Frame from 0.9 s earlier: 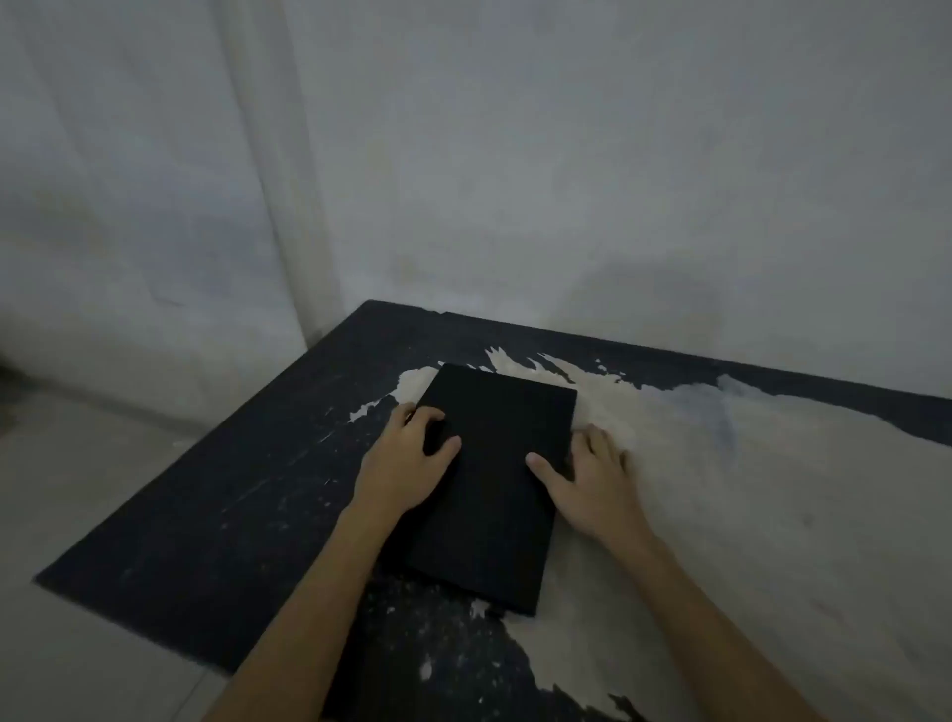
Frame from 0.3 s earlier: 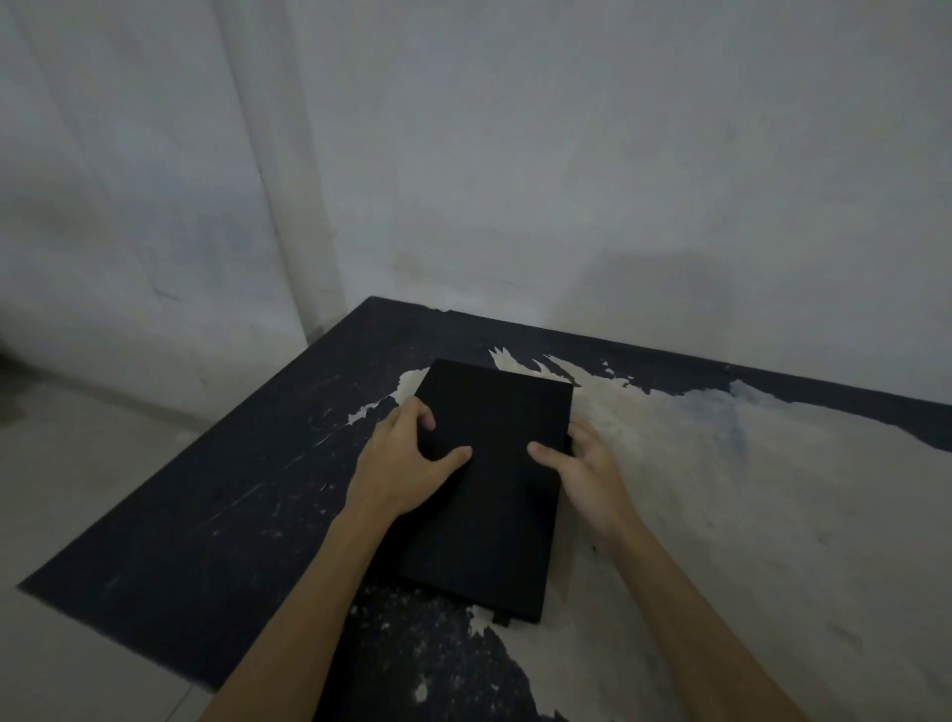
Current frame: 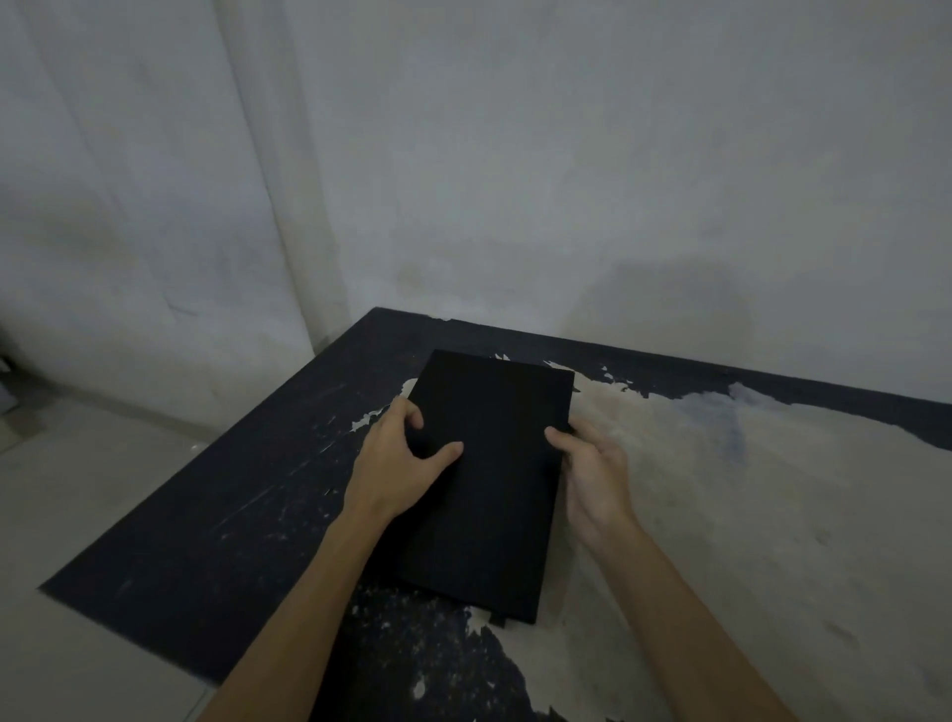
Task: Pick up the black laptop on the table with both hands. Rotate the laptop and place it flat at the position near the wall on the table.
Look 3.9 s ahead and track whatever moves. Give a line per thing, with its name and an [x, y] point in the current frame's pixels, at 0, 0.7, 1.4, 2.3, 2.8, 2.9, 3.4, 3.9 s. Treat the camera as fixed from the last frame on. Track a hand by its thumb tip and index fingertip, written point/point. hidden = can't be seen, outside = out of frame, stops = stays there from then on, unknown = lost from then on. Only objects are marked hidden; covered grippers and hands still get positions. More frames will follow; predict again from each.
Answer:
black laptop: [483, 476] [538, 489] [710, 544] [709, 399] [678, 422] [677, 423] [678, 423] [673, 430]
left hand: [459, 445]/[420, 432] [513, 414]/[480, 390] [652, 349]/[657, 381] [561, 334]/[583, 347] [588, 374]/[585, 369] [590, 377]/[583, 370] [595, 383]/[583, 373] [593, 391]/[574, 387]
right hand: [546, 436]/[542, 413] [623, 386]/[639, 358] [736, 361]/[704, 333] [828, 396]/[934, 342] [786, 430]/[805, 412] [781, 430]/[795, 429] [770, 433]/[787, 454] [771, 438]/[786, 458]

